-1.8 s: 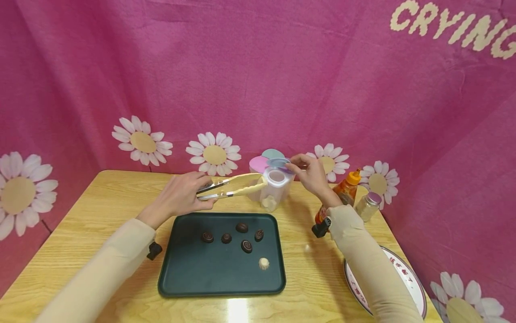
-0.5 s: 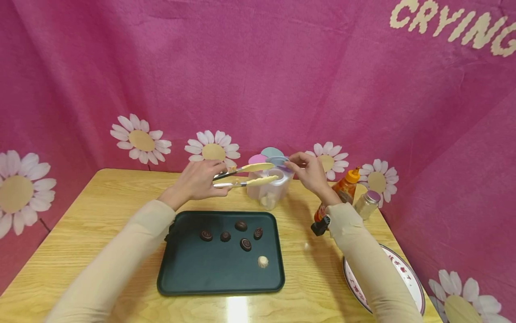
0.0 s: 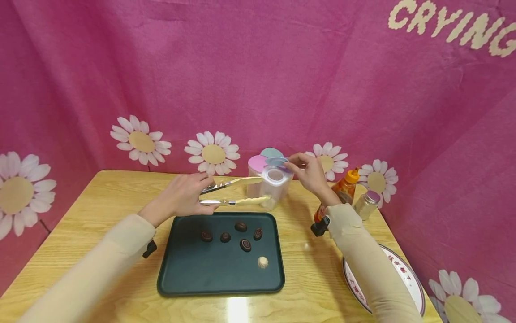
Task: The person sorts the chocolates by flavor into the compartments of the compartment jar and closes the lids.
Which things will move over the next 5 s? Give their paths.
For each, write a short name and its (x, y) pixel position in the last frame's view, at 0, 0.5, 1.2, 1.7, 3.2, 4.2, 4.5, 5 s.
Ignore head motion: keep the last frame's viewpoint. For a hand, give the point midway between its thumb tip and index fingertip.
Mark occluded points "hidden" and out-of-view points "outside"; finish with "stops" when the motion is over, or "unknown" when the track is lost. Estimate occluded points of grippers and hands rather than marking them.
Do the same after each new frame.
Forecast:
metal tongs with yellow tips: (228, 193) (218, 219) (222, 252) (223, 256) (226, 244) (233, 189) (237, 181) (240, 176)
white chocolate: (263, 262) (263, 262) (263, 262) (263, 262) (266, 245) (271, 180) (275, 173) (276, 171)
left hand: (221, 195) (213, 219) (216, 249) (218, 254) (220, 243) (227, 193) (232, 186) (235, 182)

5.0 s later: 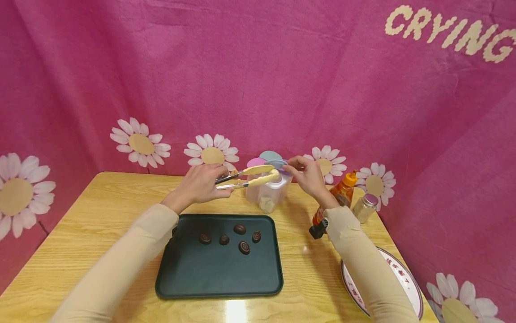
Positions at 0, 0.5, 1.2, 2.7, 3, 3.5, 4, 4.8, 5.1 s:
metal tongs with yellow tips: (239, 179) (234, 181) (203, 190) (137, 217) (136, 221) (133, 223) stops
left hand: (234, 184) (228, 188) (196, 198) (134, 226) (132, 231) (131, 234) (135, 219) (198, 188) (226, 182)

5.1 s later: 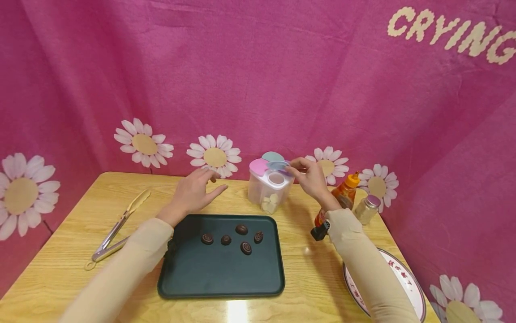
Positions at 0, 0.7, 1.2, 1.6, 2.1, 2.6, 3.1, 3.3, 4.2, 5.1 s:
left hand: (228, 182) (264, 165) (273, 164) (274, 170) (275, 179) stops
right hand: (289, 167) (288, 168) (289, 168) (288, 171) (286, 178) (284, 181) (284, 183) (284, 183) (283, 182) (287, 167)

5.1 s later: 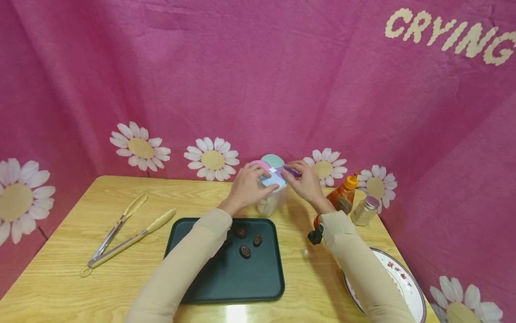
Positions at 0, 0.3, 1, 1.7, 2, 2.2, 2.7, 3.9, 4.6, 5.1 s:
clear compartment jar with pastel flip lids: (270, 185) (268, 186) (264, 186) (260, 186) (259, 186) (257, 186) stops
left hand: (276, 183) (272, 182) (263, 178) (259, 181) (253, 179) (249, 176) (241, 173) (251, 183) (251, 180) (251, 176)
right hand: (285, 169) (285, 172) (281, 177) (277, 180) (274, 183) (271, 185) (261, 188) (261, 186) (261, 183) (265, 178)

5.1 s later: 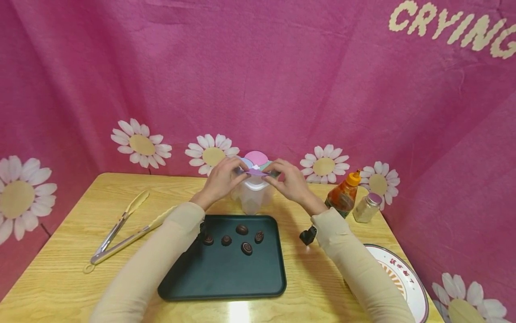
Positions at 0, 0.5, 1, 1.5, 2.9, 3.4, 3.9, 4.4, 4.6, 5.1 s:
metal tongs with yellow tips: (133, 225) (133, 225) (133, 225) (133, 225) (133, 225) (134, 224) (133, 219) (137, 216) (144, 225) (163, 250)
left hand: (252, 173) (253, 166) (251, 165) (213, 188) (132, 233) (135, 232) (131, 227) (135, 223) (141, 231) (159, 251)

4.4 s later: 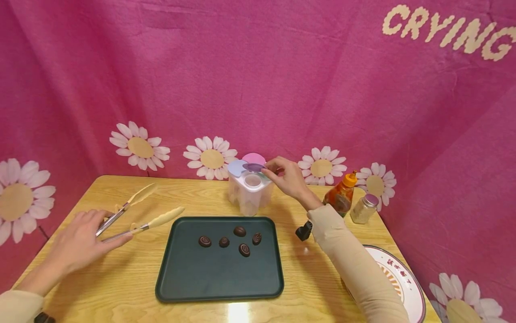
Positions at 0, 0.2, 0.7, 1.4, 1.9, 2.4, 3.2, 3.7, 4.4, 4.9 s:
metal tongs with yellow tips: (135, 217) (141, 226) (159, 250) (169, 252) (170, 248) (175, 219) (210, 185) (217, 185) (192, 217) (186, 247)
oval dark chocolate: (205, 241) (205, 241) (205, 241) (206, 242) (208, 237) (217, 206) (248, 174) (251, 175) (249, 210) (249, 210)
left hand: (133, 224) (139, 232) (157, 252) (166, 256) (167, 252) (175, 224) (206, 191) (211, 189) (189, 221) (183, 249)

